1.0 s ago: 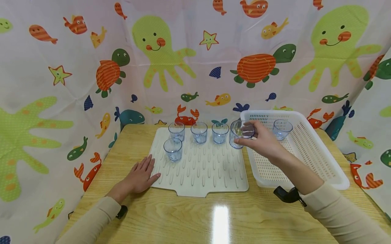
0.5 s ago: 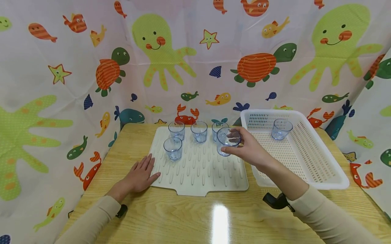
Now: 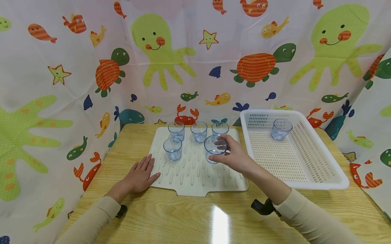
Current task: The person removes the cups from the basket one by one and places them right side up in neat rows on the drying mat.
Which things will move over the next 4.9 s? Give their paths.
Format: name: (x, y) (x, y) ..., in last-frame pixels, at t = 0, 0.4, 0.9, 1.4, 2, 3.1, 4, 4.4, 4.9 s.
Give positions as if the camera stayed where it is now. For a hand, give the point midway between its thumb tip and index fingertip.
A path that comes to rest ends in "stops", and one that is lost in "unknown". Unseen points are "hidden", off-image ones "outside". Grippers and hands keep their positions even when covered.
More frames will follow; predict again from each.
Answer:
clear blue plastic cup: (214, 148) (209, 148) (206, 145) (201, 147) (198, 149) stops
right hand: (214, 147) (209, 146) (206, 143) (202, 144) (199, 146) (204, 149) (210, 158) (216, 159) (226, 158)

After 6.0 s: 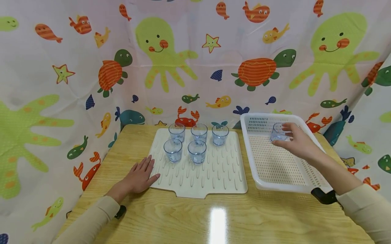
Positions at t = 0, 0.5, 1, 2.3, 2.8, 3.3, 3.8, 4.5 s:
clear blue plastic cup: (280, 133) (280, 133) (280, 133) (279, 133) (279, 127) (282, 125) (282, 127) (282, 133)
right hand: (276, 133) (290, 124) (277, 129) (278, 130) (280, 125) (286, 122) (284, 124) (282, 130)

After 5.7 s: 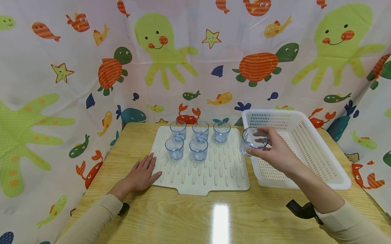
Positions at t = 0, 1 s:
clear blue plastic cup: (253, 142) (225, 150)
right hand: (252, 139) (225, 147)

